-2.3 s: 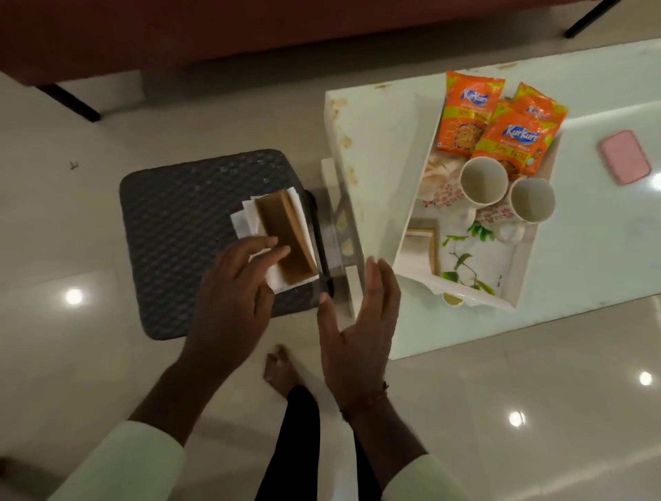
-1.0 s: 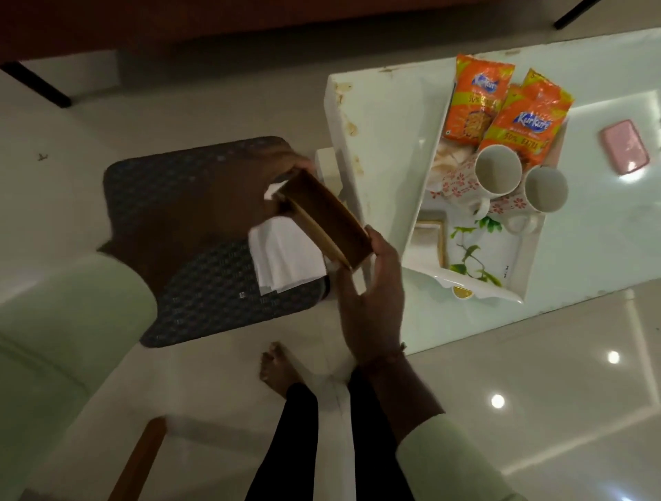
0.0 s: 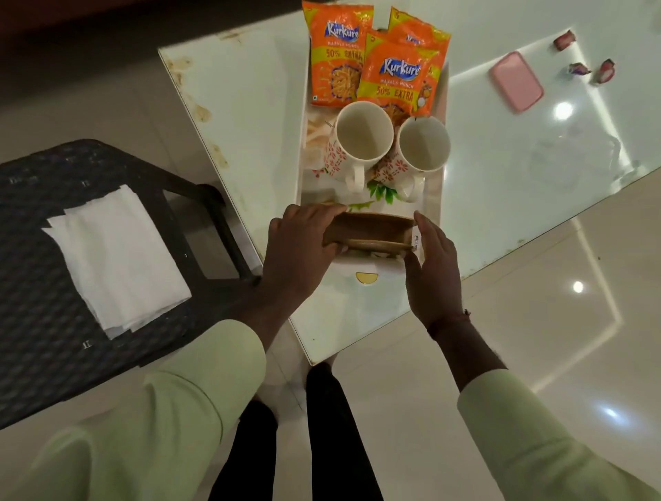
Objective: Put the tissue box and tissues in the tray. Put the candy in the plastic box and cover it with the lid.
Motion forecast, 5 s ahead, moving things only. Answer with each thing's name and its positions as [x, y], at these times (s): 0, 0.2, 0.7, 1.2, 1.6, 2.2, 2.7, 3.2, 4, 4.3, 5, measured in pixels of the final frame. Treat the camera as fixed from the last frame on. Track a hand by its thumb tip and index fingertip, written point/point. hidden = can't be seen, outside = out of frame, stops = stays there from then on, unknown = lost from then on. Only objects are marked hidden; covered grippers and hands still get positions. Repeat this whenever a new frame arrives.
stack of white tissues: [119, 260] [119, 260] [119, 260] [128, 249] [167, 285] [372, 280] [404, 247] [378, 235] [335, 141] stops
white serving tray: [372, 170] [372, 170] [372, 170] [372, 170] [372, 170] [372, 170] [372, 170] [372, 170] [372, 170] [372, 170] [370, 156]
left hand: [342, 243]/[340, 203] [333, 248]/[318, 196] [77, 257]/[8, 237] [119, 258]/[76, 238] [159, 289]/[160, 280] [366, 272]/[339, 263] [377, 232]/[337, 207] [350, 212]/[320, 205] [338, 199]/[318, 193] [368, 210]/[349, 210] [374, 283]/[363, 279]
right hand: [407, 252]/[419, 214] [404, 257]/[427, 220] [140, 277]/[195, 245] [151, 283]/[154, 278] [224, 304]/[211, 289] [411, 292]/[414, 263] [460, 227]/[466, 211] [428, 217]/[430, 223] [471, 145]/[483, 129] [473, 17]/[470, 11] [382, 5]/[381, 32]

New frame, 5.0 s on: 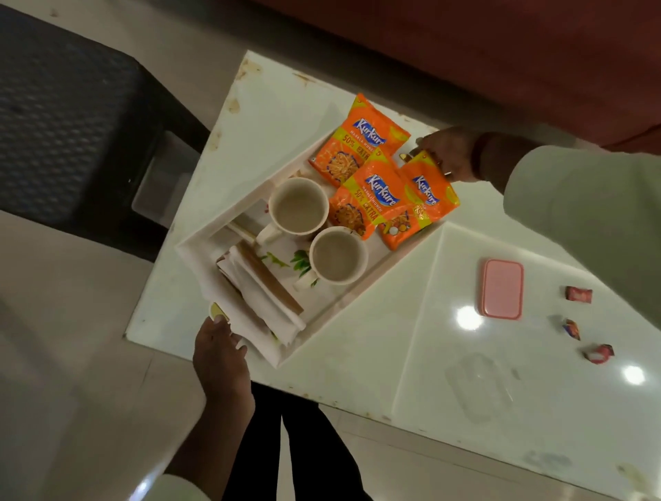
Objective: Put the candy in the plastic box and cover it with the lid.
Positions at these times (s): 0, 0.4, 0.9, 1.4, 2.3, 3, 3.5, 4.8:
white serving tray: [315, 232] [318, 223] [340, 207] [356, 216] [357, 221] stops
clear plastic box: [479, 386] [479, 386] [479, 386] [479, 386] [479, 386] [479, 386] [479, 386] [503, 357]
wrapped candies: [577, 327] [577, 327] [577, 327] [577, 327] [577, 327] [577, 327] [577, 327] [603, 356]
left hand: [217, 322]/[220, 312] [212, 290]/[215, 285] [220, 179]/[226, 178] [247, 172]/[247, 172] [307, 284]/[297, 216] [509, 385]/[502, 317] [549, 377]/[536, 316] [543, 411]/[526, 328]
right hand: [417, 140]/[410, 159] [416, 161]/[417, 169] [464, 234]/[459, 241] [479, 252]/[466, 255] [420, 307]/[476, 275] [564, 404]/[637, 369] [618, 399]/outside [594, 332]/[590, 356]

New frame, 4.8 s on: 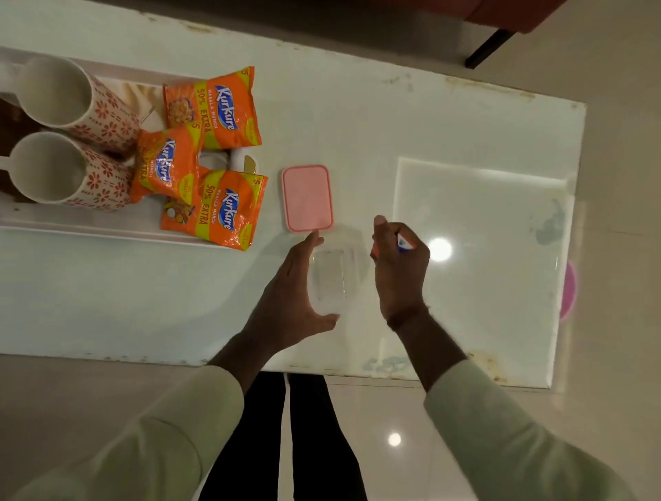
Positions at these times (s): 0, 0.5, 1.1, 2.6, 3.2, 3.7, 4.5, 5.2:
pink plastic lid: [307, 197] [307, 197] [297, 192] [328, 265] [332, 273] [328, 276] [327, 288] [314, 213]
clear plastic box: [335, 272] [331, 277] [329, 282] [317, 288] [311, 294] [331, 283] [330, 292] [319, 217]
wrapped candies: [395, 244] [326, 279] [326, 279] hidden hidden hidden hidden hidden
left hand: [347, 316]/[318, 234] [343, 314]/[317, 235] [339, 316]/[332, 255] [336, 292]/[313, 241] [339, 316]/[308, 247] [309, 250]/[306, 244] [307, 306]/[295, 297] [291, 230]/[288, 233]
right hand: [377, 219]/[374, 247] [370, 253]/[339, 261] [279, 199]/[321, 167] [310, 283]/[325, 251] [306, 278]/[343, 240] [312, 272]/[344, 235] [341, 301]/[347, 295] [330, 233]/[331, 233]

